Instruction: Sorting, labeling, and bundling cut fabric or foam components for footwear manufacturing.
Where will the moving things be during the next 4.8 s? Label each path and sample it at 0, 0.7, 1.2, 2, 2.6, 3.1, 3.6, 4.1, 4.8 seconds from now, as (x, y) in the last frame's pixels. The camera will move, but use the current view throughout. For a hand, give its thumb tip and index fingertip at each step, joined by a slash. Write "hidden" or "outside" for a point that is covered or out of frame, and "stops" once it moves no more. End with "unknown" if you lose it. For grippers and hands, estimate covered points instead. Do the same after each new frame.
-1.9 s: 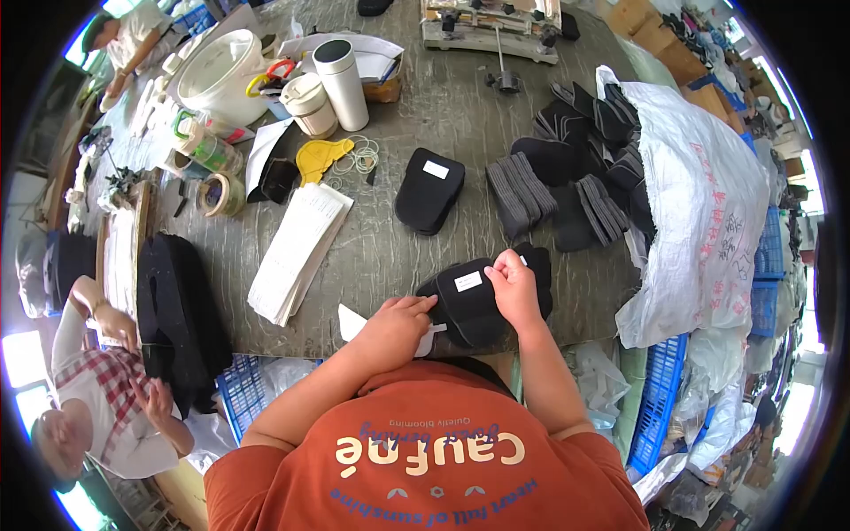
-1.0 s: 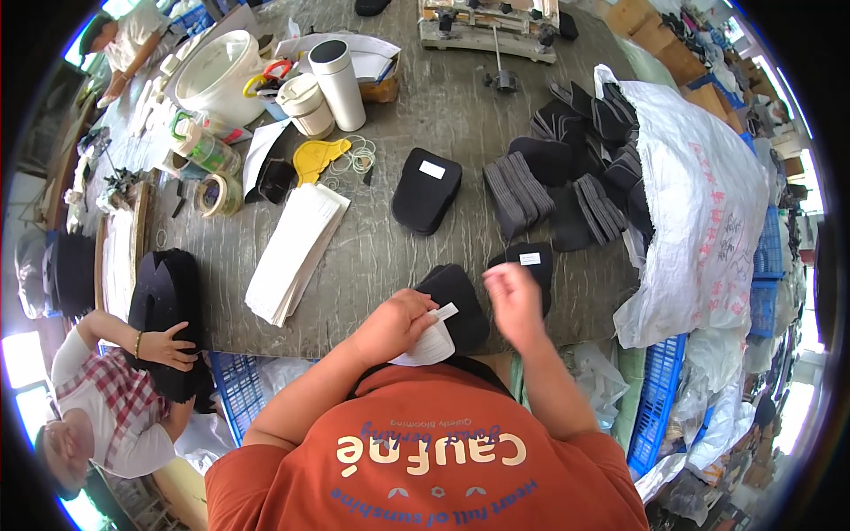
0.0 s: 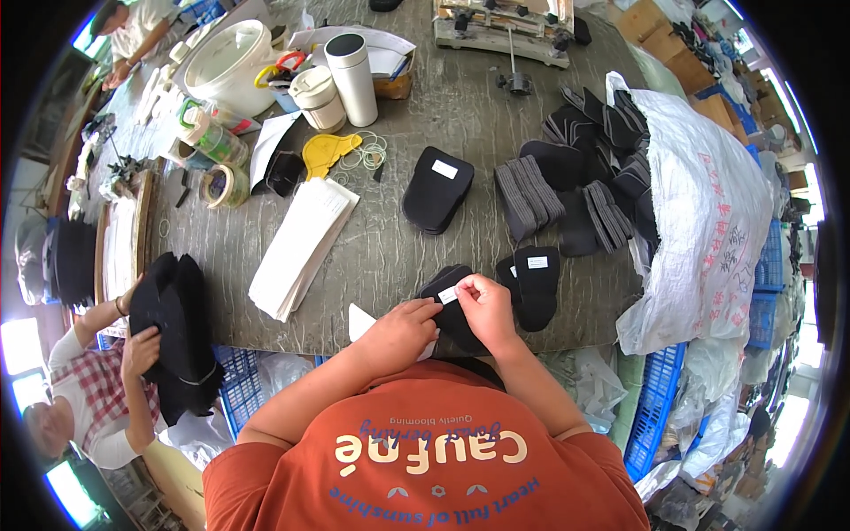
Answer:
white label backing sheet: (385, 335) (397, 334) (431, 327) (405, 337) (391, 340) (394, 335) (409, 333) (437, 316) (396, 336)
black foam shoe tongue piece: (454, 309) (460, 309) (532, 286) (532, 286) (532, 286) (532, 286) (532, 286) hidden hidden
black foam shoe tongue piece: hidden hidden (459, 294) (459, 294) (459, 294) (459, 294) (475, 303) (526, 288) (526, 288)
small white label: (449, 295) (456, 289) (522, 267) (522, 267) (522, 267) (522, 267) (522, 267) hidden hidden
small white label: hidden hidden hidden (452, 285) (441, 299) (442, 294) (467, 284) (518, 270) (518, 270)
left hand: (431, 340)/(423, 335) (435, 332)/(435, 324) (421, 290)/(415, 307) (407, 325)/(398, 318) (425, 347)/(420, 338) (431, 340)/(429, 334) (437, 339)/(435, 329) (427, 297)/(416, 303) (433, 346)/(432, 336)
right hand: (456, 290)/(458, 290) (461, 281)/(476, 275) (437, 335)/(447, 301) (461, 289)/(464, 288) (449, 293)/(451, 293) (448, 290)/(457, 279) (481, 276)/(494, 279) (454, 315)/(461, 311) (453, 291)/(456, 290)

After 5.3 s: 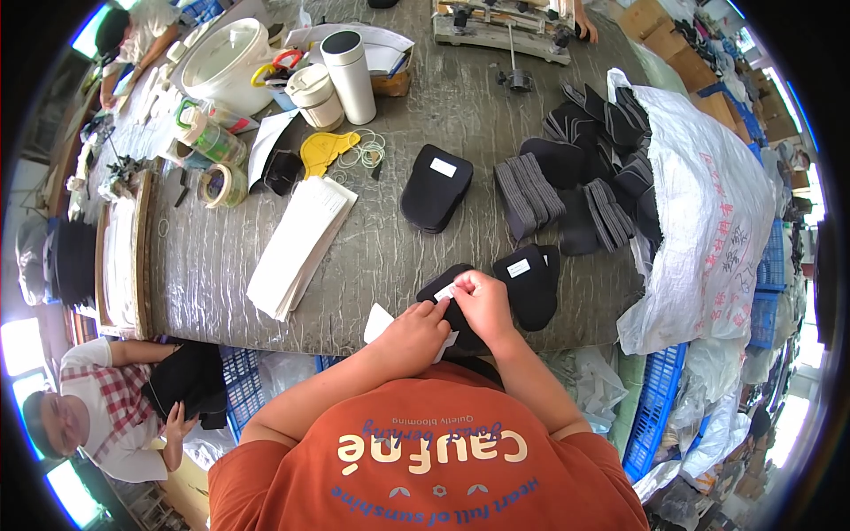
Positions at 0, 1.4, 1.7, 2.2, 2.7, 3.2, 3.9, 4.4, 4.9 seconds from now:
white label backing sheet: (401, 332) (442, 325) (414, 343) (395, 338) (389, 333) (386, 323) (383, 311) (416, 315) (445, 318)
black foam shoe tongue piece: hidden (460, 301) (460, 301) (460, 301) (460, 301) (460, 301) (438, 304) (493, 292) (527, 284)
small white label: (445, 293) (522, 265) (522, 265) (522, 265) (522, 265) (522, 265) (522, 265) hidden hidden
small white label: hidden hidden (467, 281) (464, 295) (453, 296) (452, 295) (448, 284) (493, 272) (534, 261)
left hand: (432, 344)/(434, 333) (435, 307)/(427, 308) (415, 321)/(411, 318) (429, 348)/(435, 332) (429, 350)/(436, 332) (434, 346)/(436, 332) (447, 329)/(446, 323) (461, 286)/(460, 271) (461, 299)/(468, 282)
right hand: (449, 288)/(456, 282) (455, 314)/(459, 311) (473, 287)/(480, 284) (472, 291)/(477, 295) (462, 293)/(465, 297) (460, 293)/(464, 296) (463, 279)/(477, 272) (492, 250)/(503, 252) (546, 243)/(556, 231)

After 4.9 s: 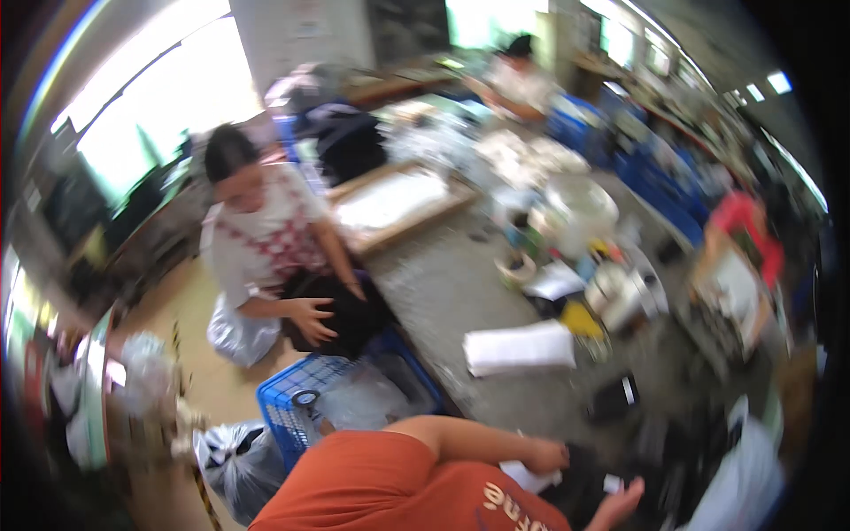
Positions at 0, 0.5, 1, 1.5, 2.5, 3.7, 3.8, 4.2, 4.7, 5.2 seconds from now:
white label backing sheet: (529, 475) (519, 469) (509, 471) (514, 468) (520, 456) (539, 456) (534, 457) (518, 457) (512, 467) (512, 462)
black foam shoe tongue piece: hidden (570, 458) (589, 451) (589, 451) (570, 463) (607, 491) stops
small white label: hidden (548, 455) (544, 463) (559, 458) (561, 456) (617, 476) stops
small white label: hidden hidden hidden hidden hidden hidden hidden (541, 465) (554, 458) (557, 456)
left hand: (552, 472)/(564, 467) (538, 455)/(528, 453) (537, 454)/(521, 458) (527, 479)/(526, 470) (534, 476)/(533, 469) (542, 451)/(542, 443) (534, 451)/(533, 444) (529, 447)/(517, 442) (524, 480)/(522, 471) (529, 479)/(528, 472)
right hand: (627, 480)/(639, 476) (542, 468)/(570, 452) (549, 464)/(552, 465) (565, 460)/(565, 460) (563, 458)/(579, 458) (543, 466)/(554, 459) (541, 466)/(553, 459) (546, 467)/(549, 469) (561, 458)/(560, 459) (561, 459)/(564, 457)

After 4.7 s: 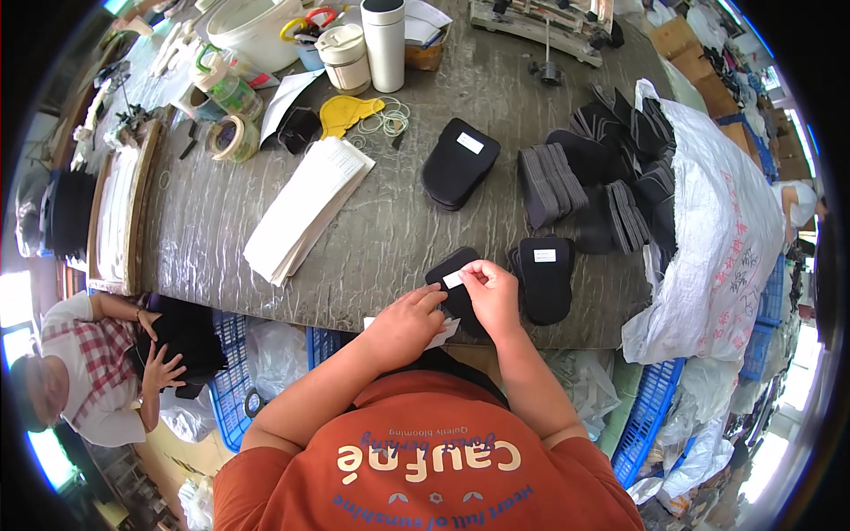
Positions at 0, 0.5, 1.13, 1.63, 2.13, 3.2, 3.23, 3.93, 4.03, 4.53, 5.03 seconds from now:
white label backing sheet: (414, 331) (410, 323) (419, 312) (421, 333) (417, 323) (406, 322) (406, 322) (422, 335) (424, 333) (430, 328) (420, 334)
black foam shoe tongue piece: (460, 291) (460, 291) (461, 286) (522, 278) (542, 278) (542, 278) (542, 278) hidden hidden hidden hidden
black foam shoe tongue piece: hidden hidden hidden (477, 282) (477, 282) (461, 289) (461, 289) (515, 278) (533, 274) (564, 272) (564, 272)
small white label: (453, 279) (454, 275) (458, 272) (524, 259) (542, 254) (542, 254) (542, 254) hidden hidden hidden hidden
small white label: hidden hidden hidden hidden (450, 300) (456, 273) (455, 273) (518, 259) (533, 255) (562, 250) (562, 250)
left hand: (440, 333)/(429, 324) (444, 327)/(436, 318) (450, 318)/(444, 310) (427, 326)/(423, 315) (416, 291)/(413, 288) (445, 323)/(438, 316) (445, 323)/(438, 317) (426, 326)/(421, 320) (427, 325)/(422, 319) (431, 301)/(439, 294) (436, 327)/(428, 321)
right hand: (461, 273)/(462, 275) (462, 272)/(464, 267) (471, 264)/(481, 259) (543, 254)/(550, 259) (459, 297)/(464, 296) (462, 269)/(470, 260) (463, 268)/(472, 257) (534, 253)/(541, 254) (539, 257)/(553, 246) (478, 298)/(486, 283) (465, 270)/(467, 272)

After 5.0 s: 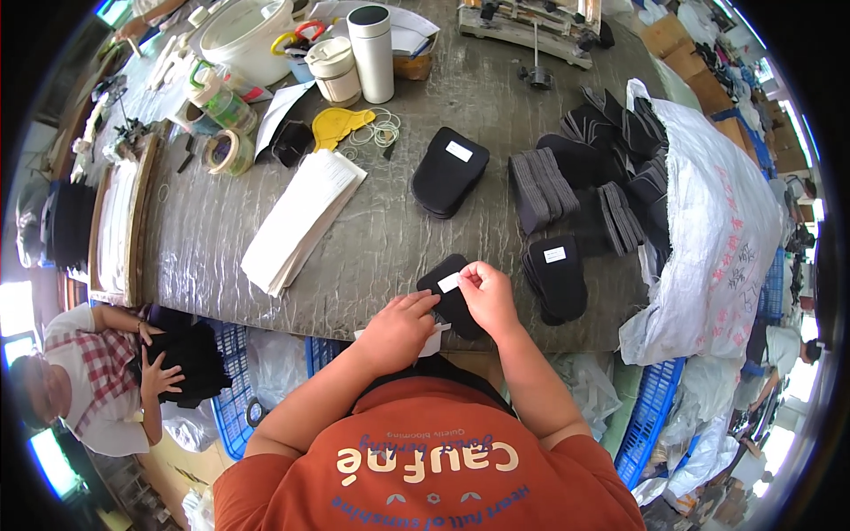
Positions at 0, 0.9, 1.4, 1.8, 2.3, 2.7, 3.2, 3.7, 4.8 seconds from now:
black foam shoe tongue piece: (454, 296) (454, 296) (453, 296) (449, 294) (558, 275) stops
small white label: (450, 281) (446, 280) (445, 282) (445, 281) (560, 253) stops
small white label: hidden hidden hidden hidden (441, 312) (437, 303) (448, 281) stops
left hand: (430, 334)/(422, 329) (441, 327)/(433, 323) (429, 337)/(426, 332) (424, 336)/(421, 333) (423, 319)/(429, 311) (419, 304)/(415, 310) (432, 333)/(421, 328) stops
right hand: (458, 277)/(460, 279) (452, 277)/(456, 272) (461, 274)/(471, 270) (461, 270)/(465, 274) (583, 254)/(596, 249) (445, 302)/(450, 301) (459, 276)/(461, 276) (456, 277)/(460, 278) (466, 271)/(473, 269)

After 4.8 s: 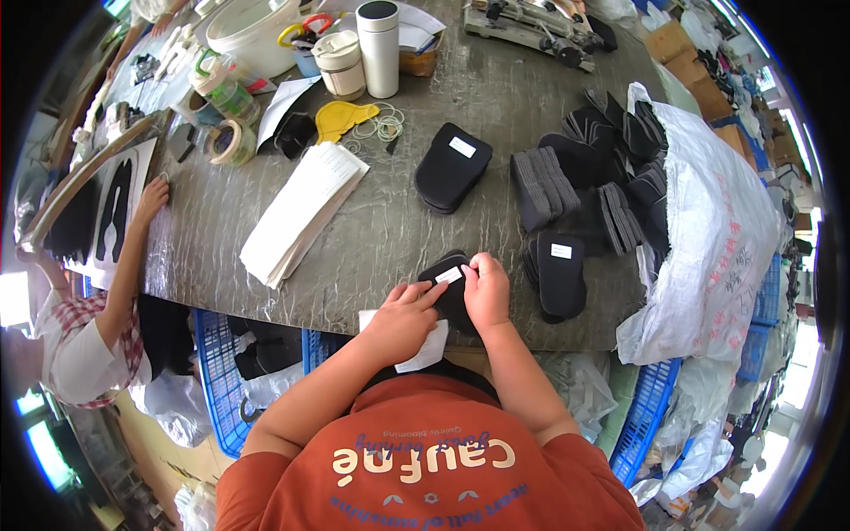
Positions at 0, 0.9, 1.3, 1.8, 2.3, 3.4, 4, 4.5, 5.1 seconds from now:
white label backing sheet: (412, 344) (427, 306) (421, 318) (409, 320) (375, 331) (371, 324) (380, 340) (423, 328) (376, 331)
black foam shoe tongue piece: (452, 292) (555, 277) (555, 277) (555, 277) (555, 277) (555, 277) (555, 277) hidden hidden
black foam shoe tongue piece: hidden (456, 275) (456, 275) (456, 275) (456, 275) (452, 291) (462, 288) (556, 274) (556, 274)
small white label: (449, 275) (552, 261) (552, 261) (552, 261) (552, 261) (552, 261) (552, 261) hidden hidden
small white label: hidden hidden hidden hidden (448, 279) (447, 277) (457, 271) (548, 254) (548, 254)
left hand: (431, 328)/(425, 323) (412, 294)/(403, 283) (414, 310)/(404, 303) (410, 306)/(405, 300) (430, 331)/(421, 325) (434, 325)/(429, 317) (424, 332)/(420, 325) (427, 297)/(422, 301) (433, 326)/(422, 322)
right hand: (465, 267)/(473, 265) (435, 307)/(442, 287) (425, 326)/(427, 302) (434, 314)/(440, 305) (456, 273)/(457, 275) (454, 272)/(471, 256) (470, 262)/(482, 264) (502, 281)/(507, 271) (451, 274)/(455, 273)

